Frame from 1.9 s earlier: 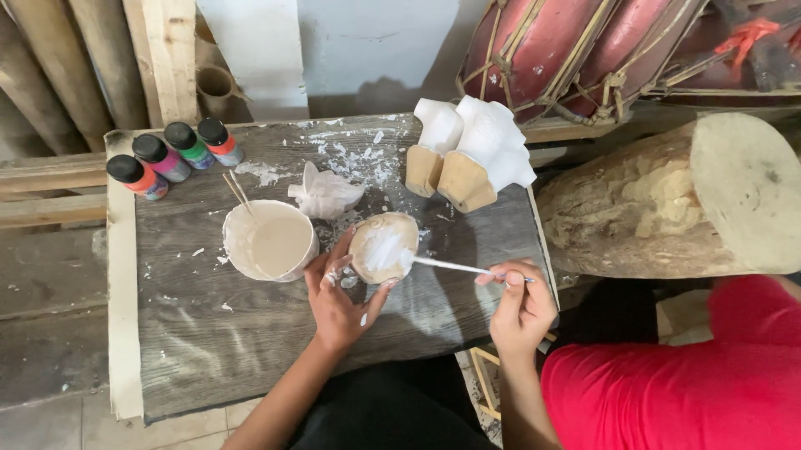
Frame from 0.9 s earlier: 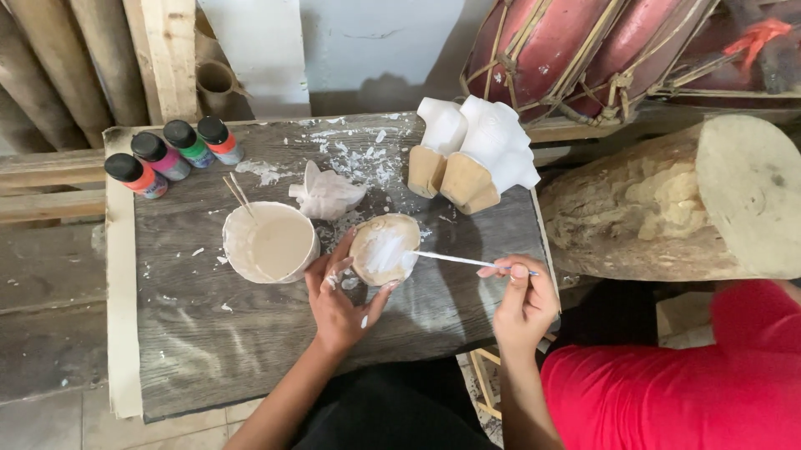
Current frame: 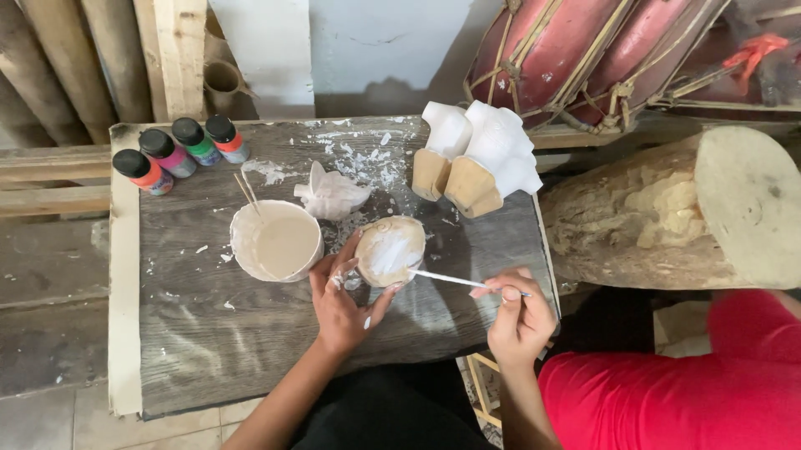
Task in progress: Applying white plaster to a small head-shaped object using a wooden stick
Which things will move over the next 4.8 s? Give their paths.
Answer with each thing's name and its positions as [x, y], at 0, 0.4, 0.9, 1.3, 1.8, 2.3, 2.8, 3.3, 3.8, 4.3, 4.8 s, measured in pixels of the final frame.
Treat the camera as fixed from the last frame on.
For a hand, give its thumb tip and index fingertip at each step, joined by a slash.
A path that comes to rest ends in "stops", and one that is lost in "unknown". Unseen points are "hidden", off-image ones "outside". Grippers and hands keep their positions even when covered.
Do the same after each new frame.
carved wooden puppet head: [390, 250] [390, 252] [390, 252] [389, 253] [392, 268] [386, 272] [391, 255] stops
thin plaster-coated brush stick: [469, 283] [470, 284] [475, 278] [479, 278] [295, 231] [338, 225] [387, 217] [466, 260] [485, 250] [469, 266] [483, 259]
right hand: [511, 283]/[488, 286] [513, 280]/[490, 287] [518, 278]/[495, 285] [531, 276]/[503, 281] [298, 226]/[287, 218] [274, 234]/[284, 235] [419, 196]/[403, 203] [514, 251]/[490, 260] [533, 255]/[509, 259] [516, 258]/[494, 267] [529, 263]/[506, 268]

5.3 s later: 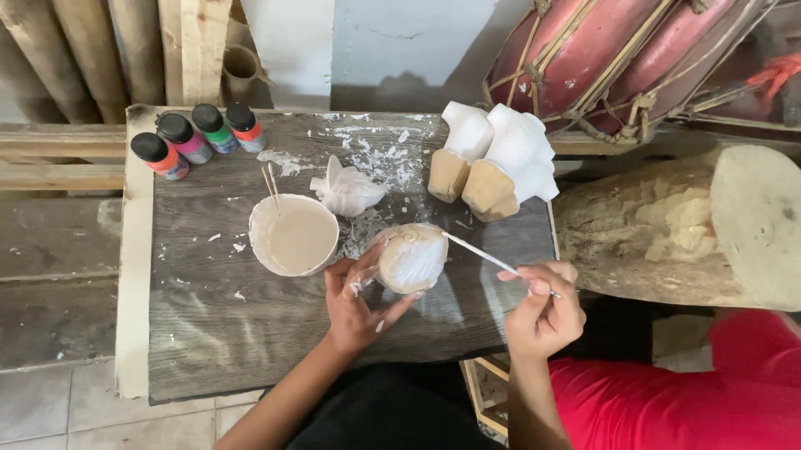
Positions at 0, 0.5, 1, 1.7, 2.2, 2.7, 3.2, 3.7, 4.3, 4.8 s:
thin plaster-coated brush stick: [501, 264] [490, 279] [475, 284] [464, 275] [477, 283] [497, 271] [491, 278] [487, 287] [499, 265] [498, 256]
right hand: [539, 279]/[517, 275] [525, 294]/[501, 290] [510, 291]/[483, 290] [497, 272]/[473, 277] [514, 281]/[486, 283] [539, 285]/[512, 281] [530, 277]/[504, 282] [529, 281]/[504, 287] [554, 258]/[532, 266] [553, 250]/[536, 255]

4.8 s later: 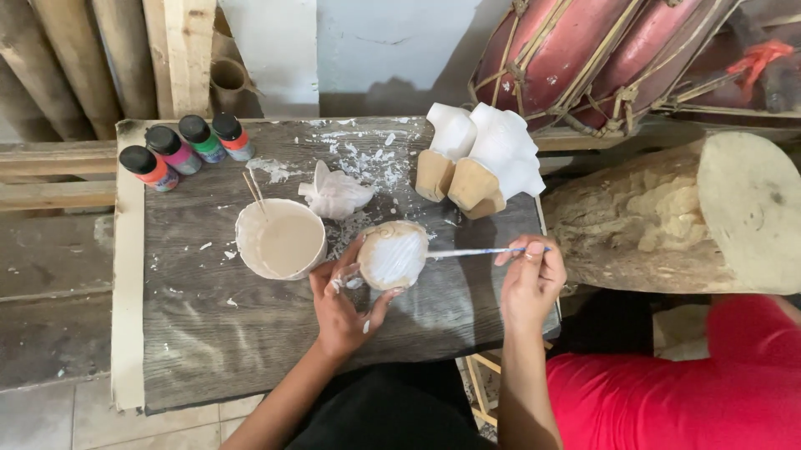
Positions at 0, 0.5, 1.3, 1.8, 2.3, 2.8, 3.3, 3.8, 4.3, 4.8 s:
carved wooden puppet head: [393, 255] [385, 257] [371, 270] [371, 269] [372, 264] stops
thin plaster-coated brush stick: [484, 251] [476, 255] [377, 243] [302, 234] [400, 201] [454, 236] [456, 233] [452, 233] [464, 254] [467, 253]
left hand: [398, 287]/[357, 272] [388, 288]/[349, 270] [378, 299]/[332, 275] [373, 298]/[330, 278] [379, 297]/[339, 270] [371, 293]/[333, 266] [371, 288]/[331, 259] [372, 292]/[336, 262] stops
right hand: [538, 243]/[521, 249] [528, 248]/[510, 253] [276, 231]/[289, 230] [293, 230]/[300, 237] [446, 167]/[429, 181] [498, 214]/[482, 222] [502, 216]/[487, 224] [504, 220]/[489, 226] [512, 242]/[498, 249] [516, 243]/[502, 249]

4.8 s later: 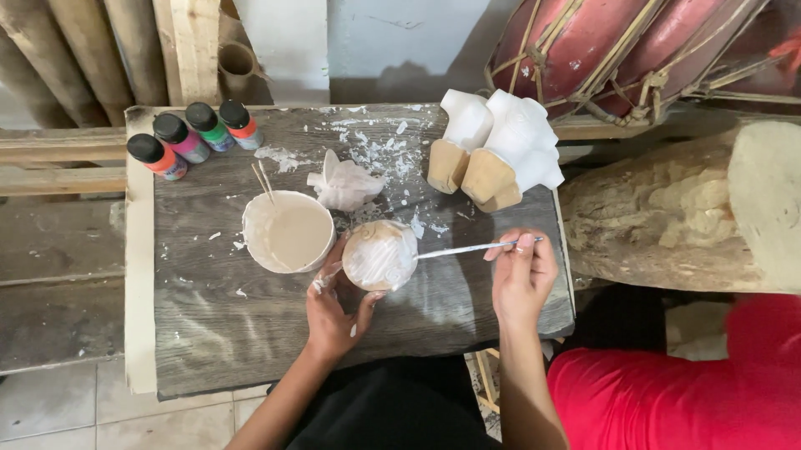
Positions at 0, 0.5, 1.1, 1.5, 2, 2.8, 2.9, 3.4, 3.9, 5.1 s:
carved wooden puppet head: [380, 255] [381, 255] [381, 255] [381, 257] [383, 257] [383, 258] [381, 259] [392, 262] [391, 258] [403, 259]
thin plaster-coated brush stick: [478, 247] [476, 247] [470, 253] [469, 252] [472, 245] [484, 247] [480, 240] [475, 220] [491, 227] [515, 236]
left hand: [382, 290]/[343, 257] [380, 291]/[348, 259] [382, 291]/[348, 255] [384, 290]/[345, 264] [385, 292]/[345, 265] [384, 291]/[344, 266] [385, 290]/[342, 266] [390, 300]/[355, 279] [390, 295]/[355, 273] [413, 293]/[371, 279]
right hand: [530, 239]/[515, 244] [528, 239]/[514, 245] [524, 241]/[506, 249] [526, 245]/[507, 249] [527, 240]/[508, 244] [542, 238]/[521, 242] [540, 232]/[518, 237] [524, 204]/[504, 215] [542, 215]/[516, 223] [579, 230]/[556, 237]

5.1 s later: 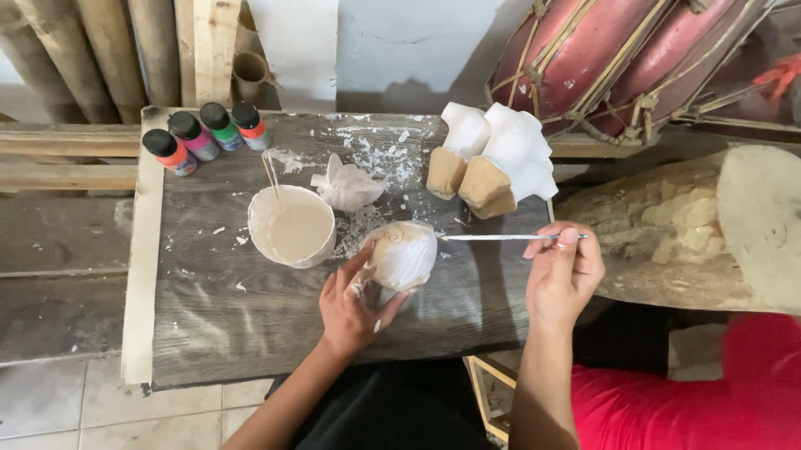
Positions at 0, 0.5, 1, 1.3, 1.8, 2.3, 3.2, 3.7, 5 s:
carved wooden puppet head: [403, 255] [399, 239] [396, 236] [395, 235] [393, 236] [385, 248] [390, 240] stops
thin plaster-coated brush stick: [512, 238] [479, 250] [481, 243] [482, 245] [480, 258] [362, 222] [339, 198] [487, 241] [474, 279]
left hand: [412, 289]/[371, 272] [419, 271]/[375, 253] [414, 268]/[371, 253] [410, 267]/[368, 253] stops
right hand: [573, 232]/[551, 239] [525, 237]/[508, 244] [529, 239]/[514, 242] [531, 240]/[515, 244] [527, 251]/[510, 255] [389, 214]/[373, 216] [357, 170]/[349, 182] [542, 227]/[522, 235] [508, 287]/[485, 284]

